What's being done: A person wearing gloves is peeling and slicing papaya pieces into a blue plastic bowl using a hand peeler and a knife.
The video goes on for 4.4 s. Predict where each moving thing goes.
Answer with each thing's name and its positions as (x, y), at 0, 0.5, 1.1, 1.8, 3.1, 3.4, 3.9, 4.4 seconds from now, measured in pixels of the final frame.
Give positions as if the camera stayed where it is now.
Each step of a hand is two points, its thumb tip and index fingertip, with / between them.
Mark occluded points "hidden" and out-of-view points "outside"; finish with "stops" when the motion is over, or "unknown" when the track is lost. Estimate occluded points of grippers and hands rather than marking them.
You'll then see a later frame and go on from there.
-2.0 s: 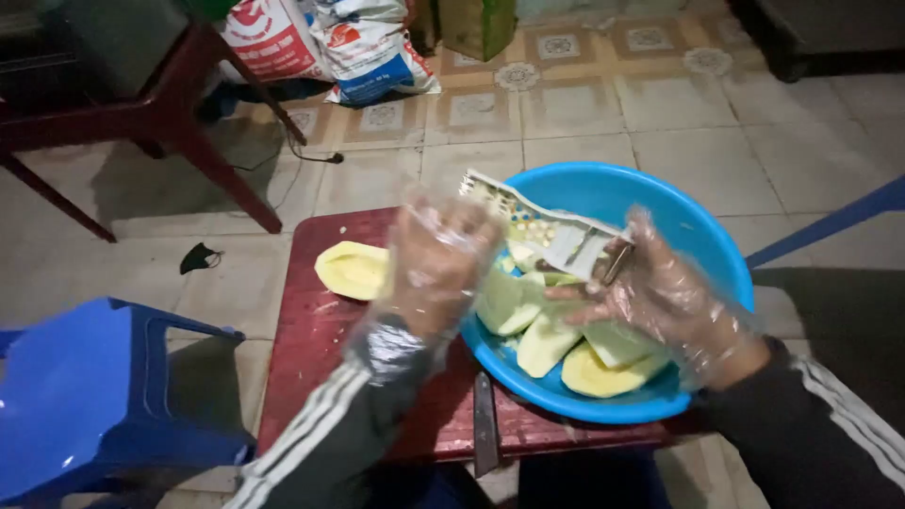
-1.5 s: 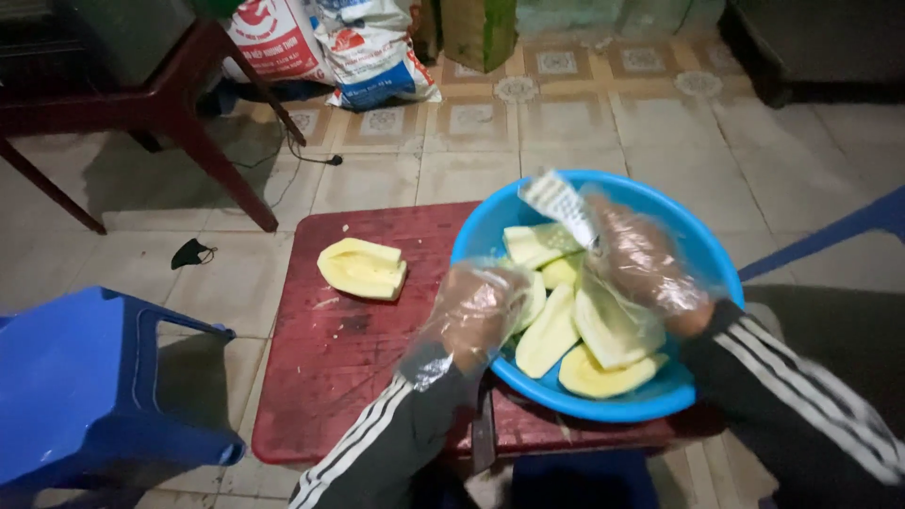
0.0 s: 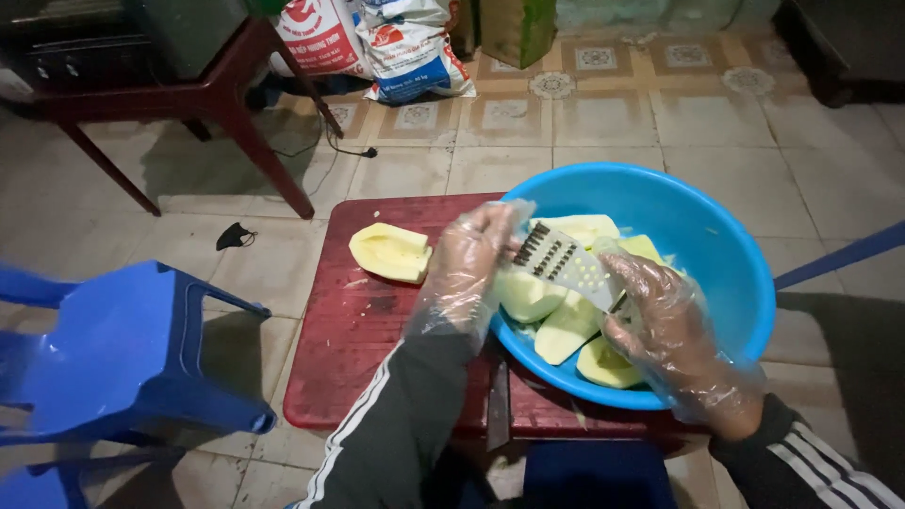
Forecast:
white hand grater-peeler: (566, 263) (577, 263) (564, 264) (583, 266) (438, 163) (453, 217) (469, 251) (469, 251)
left hand: (522, 213)/(529, 219) (555, 235)/(550, 214) (511, 223)/(523, 229) (550, 238)/(548, 229) (409, 180)/(409, 179) (419, 241)/(421, 224) (362, 217)/(369, 208) (379, 204)/(380, 207)
right hand: (609, 319)/(604, 258) (614, 306)/(609, 257) (613, 310)/(599, 260) (621, 309)/(614, 258) (609, 304)/(635, 240) (617, 299)/(630, 251) (634, 286)/(648, 248) (651, 253)/(646, 286)

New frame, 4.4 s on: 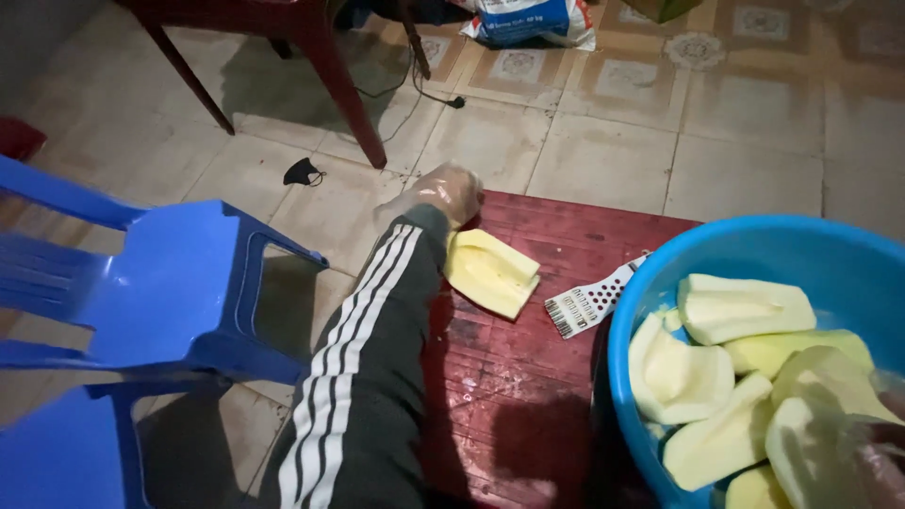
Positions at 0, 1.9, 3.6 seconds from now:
left hand: (471, 202)/(471, 203) (453, 267)/(453, 267) (384, 312)/(377, 285)
right hand: (903, 420)/(875, 464) (872, 448)/(873, 402) unknown

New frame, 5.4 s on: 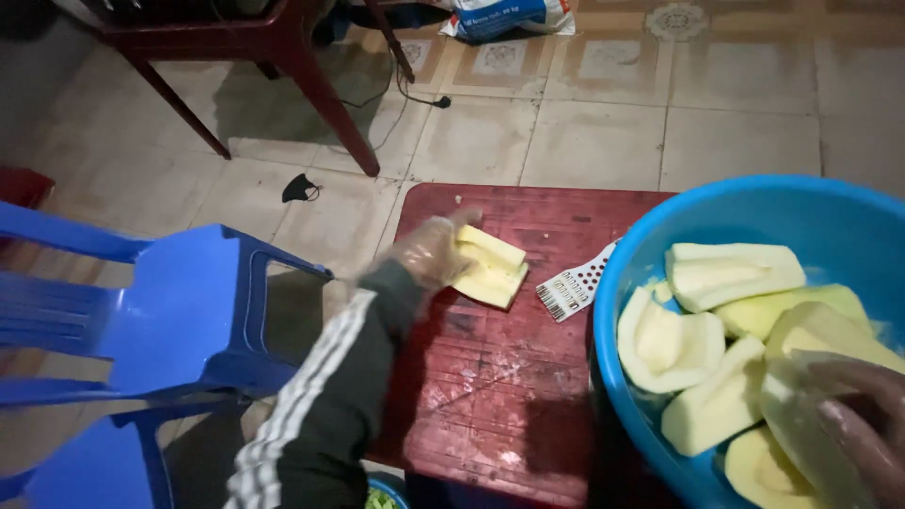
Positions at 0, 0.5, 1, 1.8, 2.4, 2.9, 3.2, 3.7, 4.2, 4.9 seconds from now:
yellow peeled papaya half: (486, 266) (591, 264) (767, 346) (800, 350) (770, 345) (763, 334) (767, 329) (801, 322) (865, 371) hidden
left hand: (470, 267)/(477, 225) (565, 279)/(549, 246) (732, 369)/(741, 300) (742, 362)/(761, 293) (746, 362)/(729, 262) (697, 349)/(688, 253) (688, 339)/(684, 248) (696, 319)/(714, 240) (717, 233)/(681, 189) (700, 176)/(877, 129)
right hand: (816, 403)/(799, 368) (811, 412)/(835, 323) outside (861, 328)/(851, 289) (758, 368)/(888, 239) (751, 356)/(872, 236) (822, 335)/(841, 249) (826, 312)/(837, 269) (749, 403)/(750, 354) (753, 436)/(742, 425)

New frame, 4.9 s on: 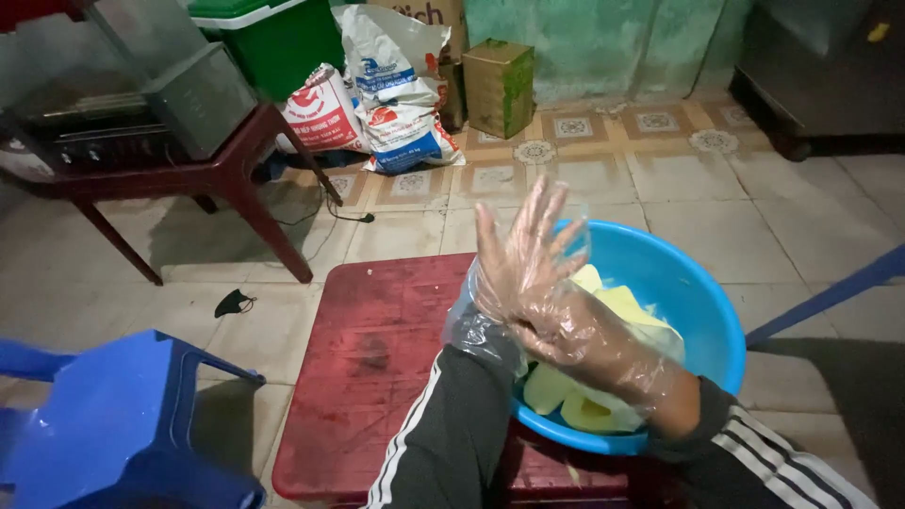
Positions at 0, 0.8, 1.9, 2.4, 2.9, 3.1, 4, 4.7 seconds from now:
yellow peeled papaya half: hidden hidden (551, 326) (562, 280) (552, 278) (562, 290) (609, 234) (578, 250)
left hand: (477, 207)/(540, 175) (426, 220)/(479, 168) (508, 305)/(496, 279) (543, 262)/(526, 235) (543, 255)/(521, 245) (559, 272)/(548, 245) (606, 315)/(585, 286) (565, 280)/(560, 278)
right hand: (512, 325)/(511, 325) (510, 321)/(519, 334) (558, 311)/(559, 291) (560, 278)/(561, 264) (559, 279)/(557, 265) (561, 287)/(557, 264) (633, 238)/(633, 215) (582, 223)/(598, 211)

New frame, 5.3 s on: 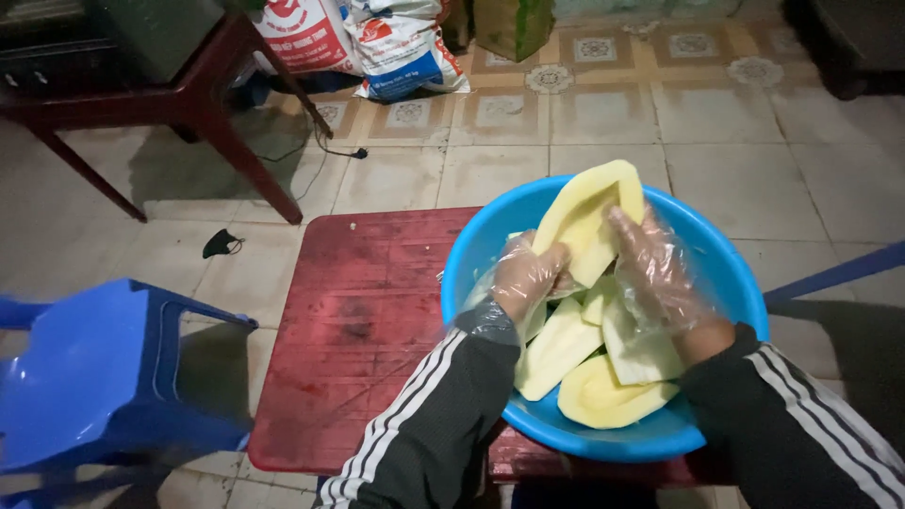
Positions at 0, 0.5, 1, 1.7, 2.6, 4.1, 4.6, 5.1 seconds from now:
yellow peeled papaya half: (588, 221) (589, 216) (583, 220) (602, 212) (599, 223) (473, 266) (381, 357) (364, 371)
short pale peeled papaya half: (516, 316) (516, 316) (516, 316) (516, 316) (516, 316) (516, 316) (516, 316) (497, 304)
left hand: (567, 249)/(561, 250) (561, 260)/(558, 249) (563, 256)/(561, 256) (558, 258)/(548, 231) (579, 242)/(561, 229) (452, 280)/(460, 256) (360, 369)/(358, 360) (382, 354)/(363, 309)
right hand: (584, 197)/(611, 182) (587, 207)/(610, 176) (590, 208)/(610, 188) (621, 192)/(630, 184) (613, 226)/(622, 190) (617, 276)/(604, 242) (579, 319)/(558, 303) (494, 327)/(497, 304)

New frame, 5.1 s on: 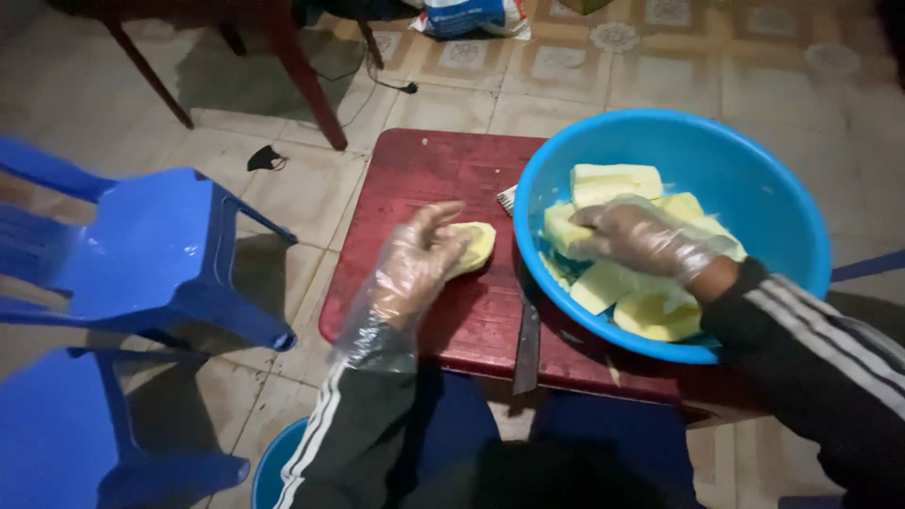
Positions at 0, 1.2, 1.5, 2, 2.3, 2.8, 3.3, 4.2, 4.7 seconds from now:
short pale peeled papaya half: (568, 230) (622, 225) (632, 239) (692, 209) (705, 206) (684, 204) (426, 189) (443, 203) (443, 203)
broad pale peeled papaya half: (701, 280) (701, 280) (701, 280) (701, 280) (701, 280) (701, 280) (701, 267) (663, 229) (653, 235)
left hand: (482, 241)/(467, 199) (617, 186)/(603, 189) (629, 194)/(622, 210) (665, 277)/(679, 238) (673, 258)/(682, 216) (673, 218)/(649, 169) (423, 193)/(411, 187) (676, 283)/(662, 186) (661, 270)/(656, 187)
right hand: (573, 244)/(574, 227) (661, 199)/(662, 147) (673, 197)/(667, 177) (687, 259)/(708, 195) (742, 182)/(736, 189) (734, 164)/(739, 168) (703, 258)/(705, 227) (659, 214)/(664, 190) (680, 200)/(669, 183)

